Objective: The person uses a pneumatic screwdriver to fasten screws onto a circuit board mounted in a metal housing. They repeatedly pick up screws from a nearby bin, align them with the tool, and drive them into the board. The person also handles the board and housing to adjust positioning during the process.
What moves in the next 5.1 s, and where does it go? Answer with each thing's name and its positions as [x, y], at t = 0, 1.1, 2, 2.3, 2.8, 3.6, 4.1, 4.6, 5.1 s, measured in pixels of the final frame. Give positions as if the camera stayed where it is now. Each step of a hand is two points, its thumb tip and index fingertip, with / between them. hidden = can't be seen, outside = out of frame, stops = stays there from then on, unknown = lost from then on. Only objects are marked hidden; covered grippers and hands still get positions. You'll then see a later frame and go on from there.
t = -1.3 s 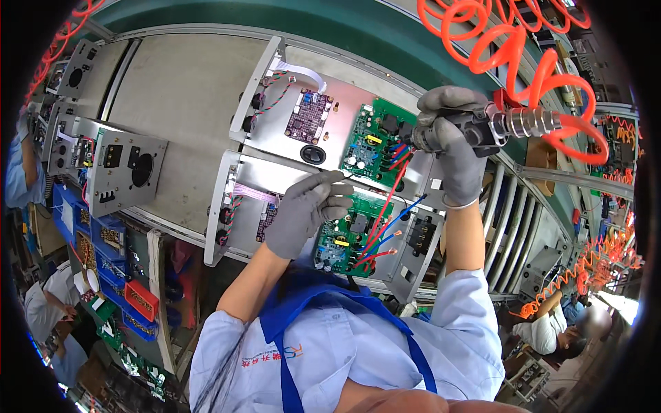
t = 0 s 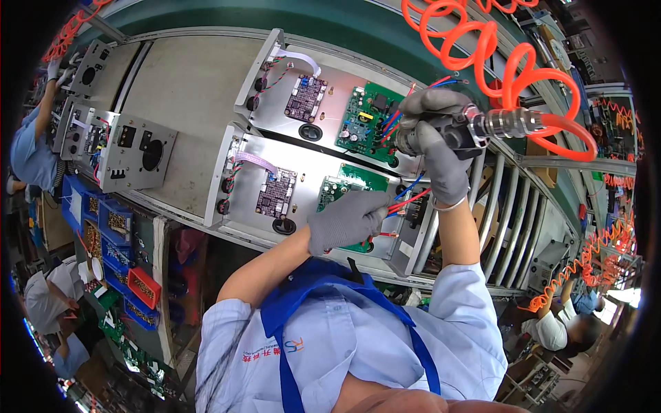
pneumatic screwdriver: [465, 131] [447, 123] hidden hidden hidden hidden hidden hidden hidden
long blue wire: [407, 189] [404, 181] [419, 154] [410, 160] [383, 176] [379, 160] [307, 182] [334, 227] [341, 218]
long red wire: [405, 203] [398, 193] [386, 185] [386, 185] [386, 185] [367, 183] [386, 200] [383, 214] [383, 202]
left hand: [385, 210]/[391, 213] [374, 204]/[385, 202] [162, 273]/[158, 272] [131, 273]/[117, 279] [361, 203]/[370, 192] [363, 184]/[370, 168] [265, 174]/[273, 164] [331, 272]/[338, 264] [347, 256]/[354, 249]
right hand: [420, 128]/[428, 97] [403, 140]/[401, 113] [436, 193]/[437, 182] [406, 206]/[410, 196] [410, 181]/[410, 166] [396, 170]/[406, 137] [421, 209]/[425, 199] [381, 249]/[384, 241] [380, 236]/[380, 230]

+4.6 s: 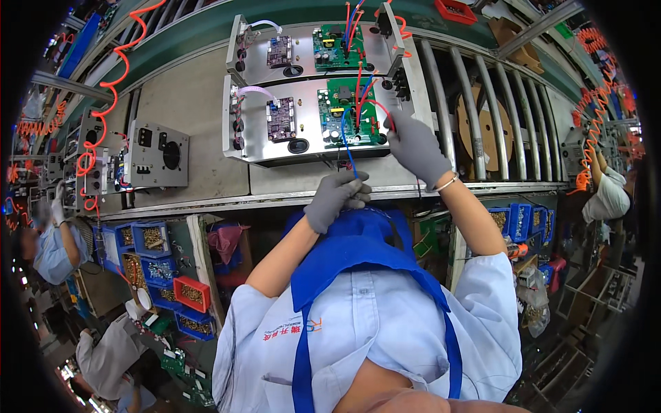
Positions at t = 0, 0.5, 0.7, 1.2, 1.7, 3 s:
long blue wire: [345, 139] [352, 138] [352, 135] [354, 133] [366, 118] [355, 122]
left hand: [360, 182]/[365, 177] [372, 169]/[376, 163] [384, 155]/[389, 151] [371, 166]/[367, 171] [323, 153]/[333, 157] [344, 182]/[338, 181]
right hand: [391, 132]/[391, 126] [390, 131]/[388, 128] [388, 121]/[391, 120] [383, 125]/[390, 126] [361, 140]/[360, 144] [344, 156]/[343, 163]

